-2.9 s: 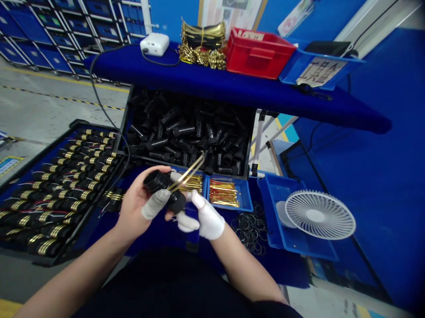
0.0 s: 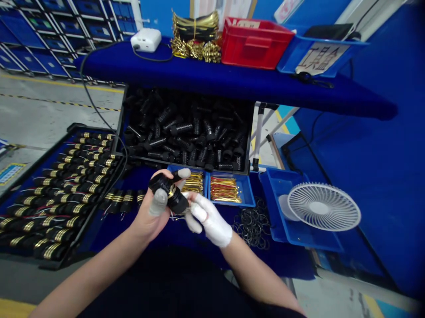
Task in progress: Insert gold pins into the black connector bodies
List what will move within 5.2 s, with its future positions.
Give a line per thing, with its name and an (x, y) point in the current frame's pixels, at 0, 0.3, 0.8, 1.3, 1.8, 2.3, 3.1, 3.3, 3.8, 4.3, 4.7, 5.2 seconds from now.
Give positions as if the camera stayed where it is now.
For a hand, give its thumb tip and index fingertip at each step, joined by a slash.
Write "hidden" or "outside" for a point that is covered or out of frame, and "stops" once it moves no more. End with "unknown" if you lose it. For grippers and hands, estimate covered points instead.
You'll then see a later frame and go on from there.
black cylindrical connector body: (169, 193) (176, 187) (178, 194) (166, 203) (170, 195) (181, 199) (180, 229) (182, 217) (187, 209) (188, 214) (182, 207) (183, 213)
gold contact strip with white wire: (172, 191) (178, 170) (177, 187) (167, 193) (170, 190) (184, 195) (183, 206) (182, 209) (188, 207) hidden hidden hidden
gold contact strip with red wire: hidden hidden hidden hidden (240, 177) (194, 196) (205, 212) (205, 213) (192, 218) (189, 206) (169, 237) (155, 243)
left hand: (167, 189)/(170, 178) (169, 174)/(177, 171) (177, 182)/(177, 178) (166, 184)/(172, 185) (165, 181)/(177, 182) (184, 190)/(189, 187) (183, 205)/(193, 214) (179, 207)/(188, 202) (189, 204)/(189, 196) (188, 205)/(187, 204) (184, 201)/(183, 201) (188, 210)/(185, 202)
right hand: (193, 198)/(185, 200) (183, 202)/(187, 189) (180, 208)/(170, 197) (216, 184)/(216, 183) (249, 175)/(247, 176) (189, 203)/(193, 206) (187, 216)/(186, 215) (190, 207)/(194, 213) (191, 218)/(194, 221) (196, 204)/(199, 210) (178, 231)/(184, 231) (192, 204)/(196, 211)

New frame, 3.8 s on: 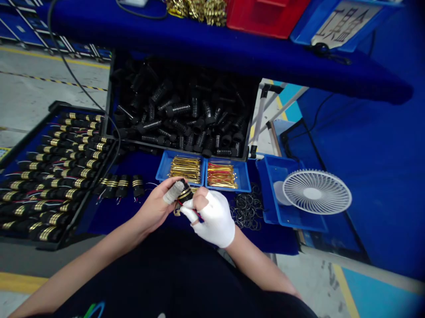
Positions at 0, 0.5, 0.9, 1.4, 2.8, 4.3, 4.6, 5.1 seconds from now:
black cylindrical connector body: (184, 194) (185, 199) (179, 192) (179, 198) (180, 173) (151, 223) (164, 231) (186, 217)
gold contact strip with white wire: (185, 192) hidden hidden hidden hidden (155, 216) hidden hidden
gold contact strip with red wire: (189, 202) (186, 191) (165, 221) (151, 228) (208, 164) (154, 220) (167, 219) (189, 217)
left hand: (185, 189)/(185, 181) (185, 190)/(184, 189) (181, 186)/(179, 186) (185, 195)/(182, 187) (177, 169)/(172, 160) (162, 204)/(168, 203) (180, 221)/(183, 212) (196, 215)/(199, 208)
right hand: (187, 203)/(191, 206) (193, 189)/(197, 195) (174, 215)/(181, 216) (189, 189)/(193, 196) (193, 178)/(189, 173) (204, 220)/(203, 213) (231, 217)/(231, 211) (244, 218)/(243, 214)

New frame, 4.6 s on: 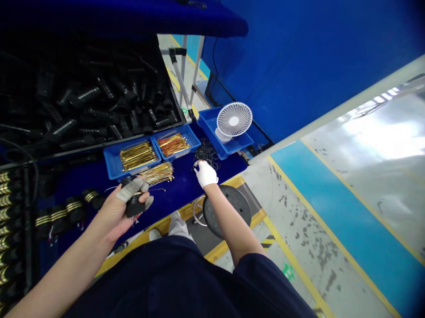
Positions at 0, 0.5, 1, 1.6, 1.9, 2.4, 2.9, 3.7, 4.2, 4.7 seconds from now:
black cylindrical connector body: (134, 198) (154, 184) (155, 186) (158, 190) (156, 209) (153, 188) (155, 181) (149, 207) (141, 196) (140, 194)
gold contact strip with white wire: hidden hidden hidden hidden hidden (155, 185) (152, 192) (147, 205) (143, 199) (139, 192)
gold contact strip with red wire: (132, 190) (156, 182) (155, 191) (154, 205) (153, 213) (154, 187) (153, 183) (147, 209) (141, 193) (140, 196)
black rubber ring: hidden (196, 161) (168, 181) (163, 183) hidden hidden hidden hidden hidden hidden
black rubber ring: hidden hidden hidden hidden hidden (190, 165) (165, 179) (153, 197) hidden hidden
left hand: (144, 183)/(144, 177) (160, 176)/(162, 172) unknown
right hand: (196, 170)/(194, 165) (201, 161)/(199, 159) (173, 185)/(172, 183) (164, 192)/(165, 176) (152, 214)/(154, 198) (195, 170)/(190, 165) (173, 184)/(168, 179) (153, 201)/(155, 193) (173, 185)/(171, 184) (159, 195)/(154, 192)

